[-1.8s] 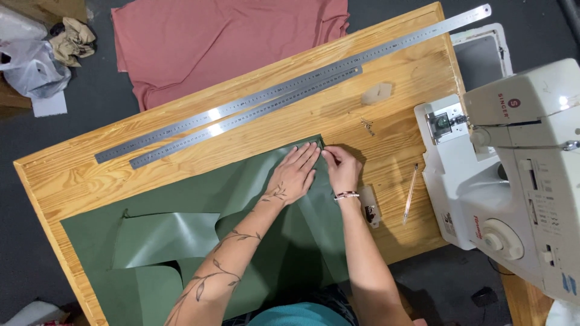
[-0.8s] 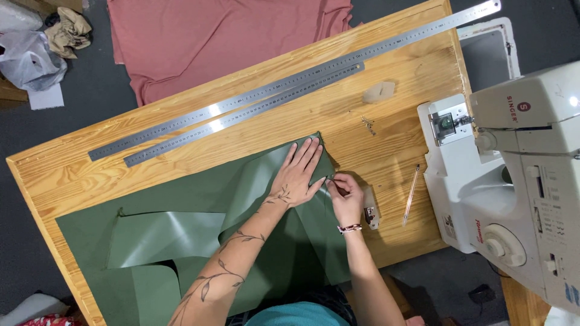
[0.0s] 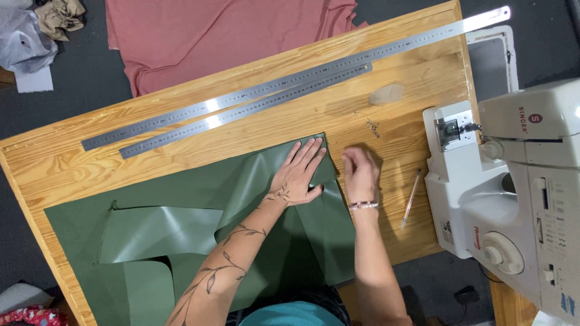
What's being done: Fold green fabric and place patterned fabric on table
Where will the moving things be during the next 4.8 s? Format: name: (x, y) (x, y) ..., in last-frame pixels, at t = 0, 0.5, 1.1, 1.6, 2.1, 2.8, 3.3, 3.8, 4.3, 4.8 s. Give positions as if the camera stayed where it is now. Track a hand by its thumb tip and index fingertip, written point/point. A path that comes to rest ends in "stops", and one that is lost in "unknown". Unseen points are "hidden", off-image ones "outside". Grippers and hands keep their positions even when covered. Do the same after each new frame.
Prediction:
narrow green fabric strip: (221, 216) (221, 215) (219, 215) (216, 217) (217, 218) (215, 219) (206, 219) (204, 218) (200, 218) (199, 218)
large green fabric panel: (263, 258) (263, 258) (263, 258) (259, 259) (263, 254) (259, 259) (246, 257) (244, 257) stops
left hand: (321, 186)/(326, 148) (320, 189)/(325, 152) (319, 188)/(322, 156) (309, 144)/(313, 132) (313, 139)/(307, 140) (312, 143)/(312, 145) (311, 145)/(315, 139) (312, 141)/(317, 138) (313, 141)/(318, 143) (314, 145)/(319, 144)
right hand: (345, 156)/(344, 152) (340, 143)/(344, 142) (324, 136)/(327, 134) (324, 136)/(325, 141) (322, 140)/(323, 145) (319, 142)/(321, 148) (327, 138)/(330, 137) stops

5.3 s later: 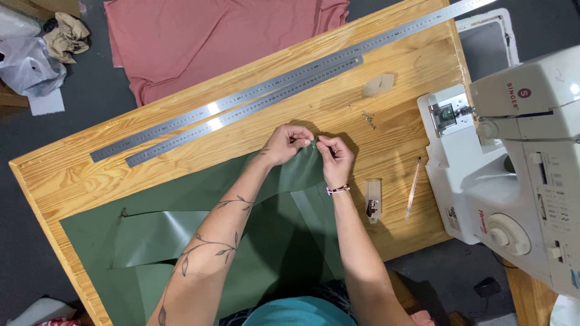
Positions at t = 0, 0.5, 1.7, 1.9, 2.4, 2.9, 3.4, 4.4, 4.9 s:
narrow green fabric strip: (203, 219) (197, 221) (191, 223) (191, 222) (192, 222) (201, 223) (203, 223) (209, 222) (211, 222)
right hand: (318, 142)/(321, 141) (325, 140)/(321, 132) (301, 169)/(305, 150) (297, 166)/(303, 147) (310, 167)/(313, 145) (329, 154)/(324, 151) (328, 155)/(324, 152) (330, 143)/(328, 142) (334, 140)/(333, 140)

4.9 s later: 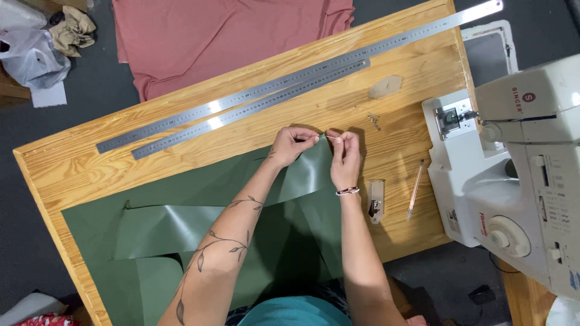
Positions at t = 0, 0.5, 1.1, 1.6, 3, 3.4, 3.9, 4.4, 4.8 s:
narrow green fabric strip: (214, 215) (215, 214) (217, 215) (211, 214) (199, 214) (229, 192) (243, 214) (219, 204) (209, 192)
large green fabric panel: (255, 249) (255, 250) (254, 250) (247, 250) (239, 251) (235, 243) (225, 245) stops
left hand: (320, 141)/(321, 136) (319, 142)/(318, 136) (317, 142)/(318, 136) (317, 147)/(318, 135) (311, 139)/(317, 133) (221, 185)/(225, 178) (147, 218)/(143, 218) (111, 229)/(98, 217) (85, 218)/(73, 215)
right hand: (339, 138)/(338, 138) (329, 140)/(331, 139) (323, 142)/(325, 143) (328, 137)/(328, 136) (320, 141)/(320, 134) (319, 144)/(311, 137) (223, 193)/(215, 195) (373, 133)/(378, 134) (371, 133)/(374, 135)

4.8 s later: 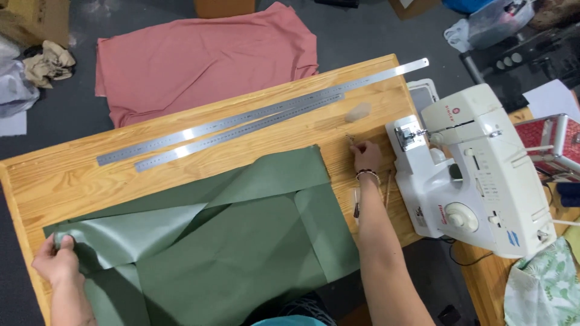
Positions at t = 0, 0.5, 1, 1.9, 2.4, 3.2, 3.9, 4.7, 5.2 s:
narrow green fabric strip: (201, 208) (201, 208) (198, 199) (153, 221) (160, 218) (154, 220) (172, 214) (180, 209) (182, 208)
left hand: (68, 234)/(54, 232) (72, 240)/(57, 244) (72, 229)/(45, 227) (49, 243)/(43, 238) (56, 237)/(49, 233) (44, 246)/(42, 235) (50, 229)/(49, 229) (64, 229)/(57, 229) (62, 228)/(54, 228)
right hand: (351, 146)/(354, 148) (290, 145)/(295, 147) (194, 164)/(197, 162) (86, 238)/(83, 237) (92, 244)/(94, 244) (97, 248)/(102, 245) (80, 222)/(79, 221) (56, 225)/(55, 224) (46, 188)/(56, 188)

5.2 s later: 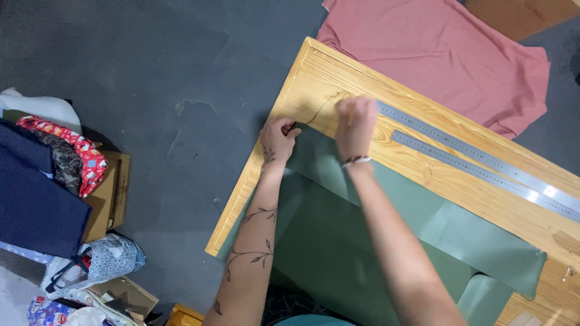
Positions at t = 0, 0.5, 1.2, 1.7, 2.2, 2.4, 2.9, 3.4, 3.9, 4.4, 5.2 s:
narrow green fabric strip: (411, 208) (410, 209) (411, 207) (411, 207) (412, 205) (410, 205) (411, 204) (417, 212) (389, 199) (393, 200) (397, 203)
large green fabric panel: (367, 245) (367, 246) (389, 242) (389, 241) (390, 240) (389, 240) (388, 240) (399, 253) (383, 254) stops
left hand: (299, 130)/(294, 124) (301, 129)/(296, 123) (297, 125)/(294, 120) (297, 128)/(295, 122) (299, 128)/(295, 122) (298, 125)/(296, 120) (302, 130)/(301, 124) (308, 134)/(309, 123) (344, 160)/(320, 131) (344, 164)/(321, 131) (337, 189)/(334, 145)
right hand: (343, 102)/(343, 106) (311, 138)/(312, 134) (313, 136)/(313, 134) (312, 136)/(312, 133) (308, 130)/(309, 131) (310, 130)/(309, 131) (305, 130)/(311, 127) (361, 188)/(367, 176) (498, 238)/(540, 249) (500, 238)/(541, 247) (489, 251)/(552, 252)

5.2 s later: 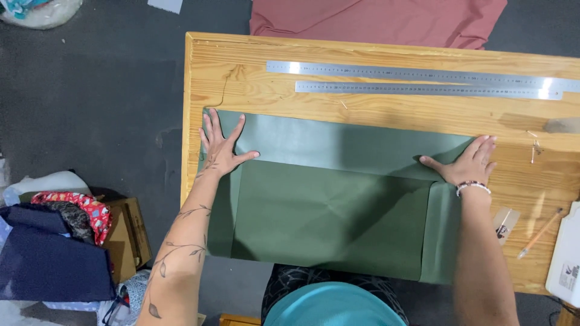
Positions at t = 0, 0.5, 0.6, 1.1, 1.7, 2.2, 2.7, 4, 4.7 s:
small sewing pin: (344, 105) (344, 105) (344, 105) (344, 105) hidden hidden hidden hidden (287, 119)
left hand: (260, 154)/(243, 116) (259, 156)/(241, 116) (259, 157)/(241, 116) (272, 135)/(262, 119) (288, 144)/(287, 126) (286, 133)/(288, 125) (287, 133)/(282, 124) (277, 123)/(273, 115) (270, 122)/(277, 117)
right hand: (421, 159)/(487, 137) (271, 162)/(265, 135) (272, 164)/(266, 135) (287, 164)/(285, 134) (341, 111)/(348, 113) (345, 107)/(355, 96) (331, 120)/(335, 108) (290, 124)/(291, 123) (288, 119)/(289, 120)

